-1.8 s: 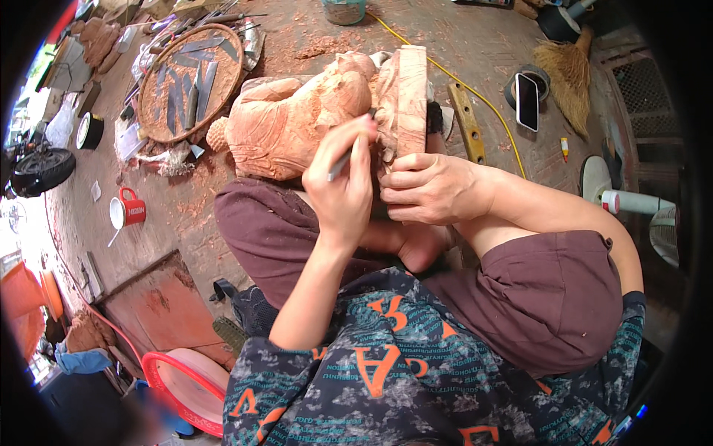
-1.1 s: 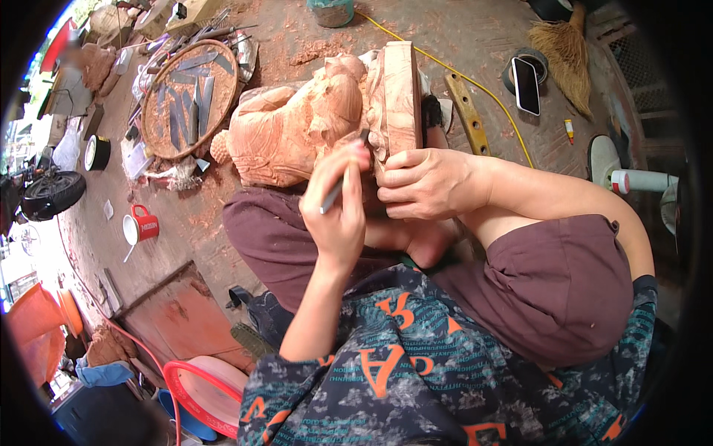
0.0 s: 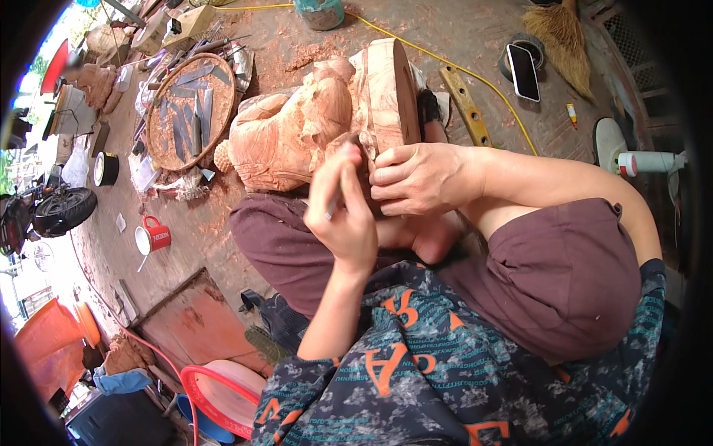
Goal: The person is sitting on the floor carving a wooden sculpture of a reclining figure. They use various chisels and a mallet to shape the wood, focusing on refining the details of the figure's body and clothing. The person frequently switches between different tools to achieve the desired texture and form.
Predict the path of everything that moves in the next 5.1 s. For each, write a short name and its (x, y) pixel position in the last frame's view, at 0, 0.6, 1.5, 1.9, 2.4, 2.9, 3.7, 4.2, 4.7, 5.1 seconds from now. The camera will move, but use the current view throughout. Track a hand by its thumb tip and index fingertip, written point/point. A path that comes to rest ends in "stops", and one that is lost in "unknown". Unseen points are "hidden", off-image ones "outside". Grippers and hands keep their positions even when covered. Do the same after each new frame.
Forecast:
steel carving chisel: (340, 184) (348, 196) (324, 83) (339, 94) (331, 77) (336, 82) (331, 90) (320, 79) (329, 98) (320, 85)
wooden Buddha statue: (321, 123) (322, 124) (318, 153) (324, 158) (322, 153) (323, 153) (324, 154) (322, 152) (326, 159) (326, 150)
left hand: (351, 162)/(356, 151) (352, 172)/(360, 162) (341, 106)/(343, 99) (341, 117)/(345, 111) (340, 107)/(347, 105) (338, 112)/(347, 105) (340, 113)/(344, 103) (337, 107)/(344, 98) (332, 112)/(338, 105) (340, 111)/(344, 106)
right hand: (402, 211)/(391, 203) (403, 208)/(393, 202) (348, 114)/(327, 83) (359, 121)/(337, 87) (358, 115)/(340, 78) (355, 116)/(341, 81) (345, 106)/(348, 90) (339, 108)/(336, 85) (340, 105)/(328, 82) (348, 111)/(340, 92)

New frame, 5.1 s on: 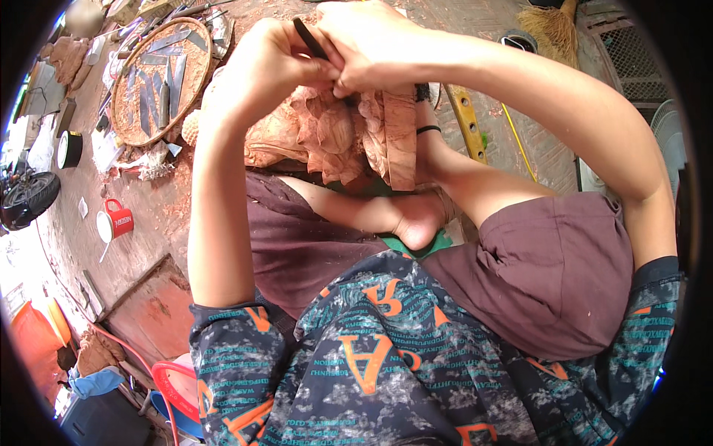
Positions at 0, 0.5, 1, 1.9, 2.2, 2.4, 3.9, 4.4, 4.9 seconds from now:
steel carving chisel: (315, 48) (317, 68) (328, 34) (318, 46) (319, 46) (295, 108) (360, 183) (359, 169) (355, 177)
wooden Buddha statue: (312, 123) (310, 132) (308, 121) (309, 121) (309, 122) (301, 106) (291, 114) stops
left hand: (334, 79)/(340, 73) (327, 82)/(335, 76) (341, 60)/(348, 54) (330, 75)/(337, 71) (322, 71)/(328, 68) (321, 102)/(317, 92) (371, 173)/(372, 160) (364, 167)/(364, 154) (362, 166)/(366, 154)
right hand: (341, 81)/(334, 60) (337, 77)/(330, 57) (344, 82)/(341, 51) (337, 74)/(335, 51) (343, 76)/(336, 51) (371, 97)/(370, 77) (407, 184)/(399, 175) (403, 178)/(396, 169) (401, 178)/(394, 167)

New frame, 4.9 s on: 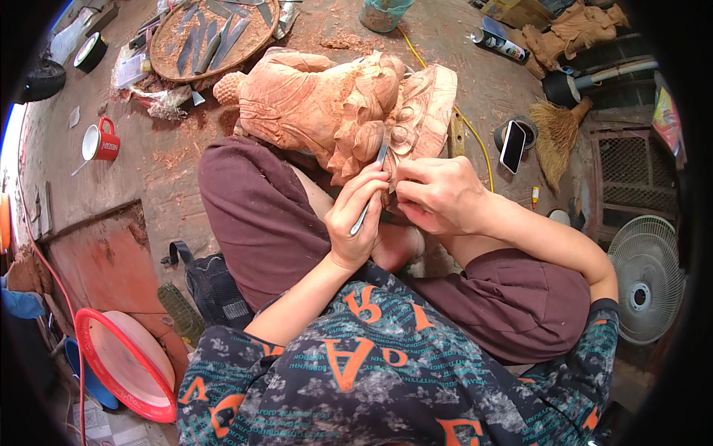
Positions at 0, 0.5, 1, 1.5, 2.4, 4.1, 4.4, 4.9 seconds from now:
steel carving chisel: (370, 190) (369, 189) (377, 186) (356, 209) (407, 123) (415, 133) (415, 117) (408, 127)
wooden Buddha statue: (334, 114) (336, 113) (335, 114) (334, 113) (336, 151) (314, 114) (322, 119) (343, 160)
left hand: (379, 183)/(387, 174) (376, 184)/(383, 170) (383, 186)/(389, 174) (370, 187)/(376, 178) (392, 130)/(396, 123) (397, 141)/(403, 128) (395, 126)/(402, 114) (397, 107)/(401, 98)
right hand: (407, 205)/(405, 194) (407, 206)/(404, 195) (408, 207)/(408, 198) (410, 203)/(411, 196) (389, 132)/(391, 94) (398, 133)/(383, 108) (396, 129)/(382, 94) (391, 127)/(393, 106)

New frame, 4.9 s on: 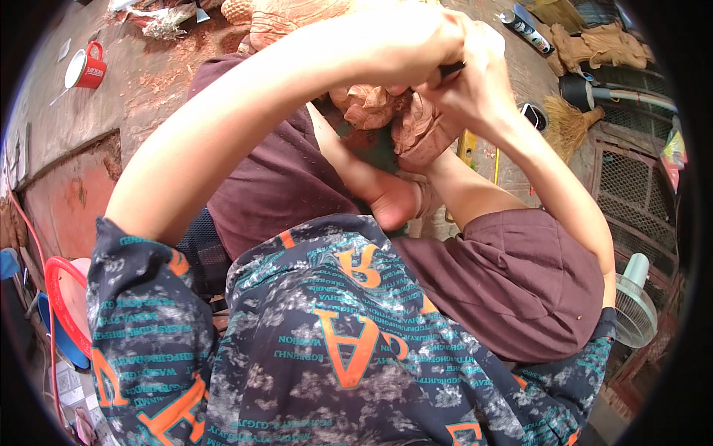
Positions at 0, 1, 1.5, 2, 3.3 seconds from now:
steel carving chisel: (446, 70) (448, 59) (446, 58) (452, 47) (455, 36)
wooden Buddha statue: (359, 95) (362, 80) (364, 81) (365, 76) (363, 72)
left hand: (439, 46)/(443, 40) (423, 53)/(433, 54) (430, 50)/(433, 47) (424, 48)/(421, 44) (433, 47)/(432, 47)
right hand: (422, 69)/(429, 47) (433, 51)/(435, 39) (437, 48)/(433, 41) (423, 55)/(422, 28) (431, 43)/(431, 37)

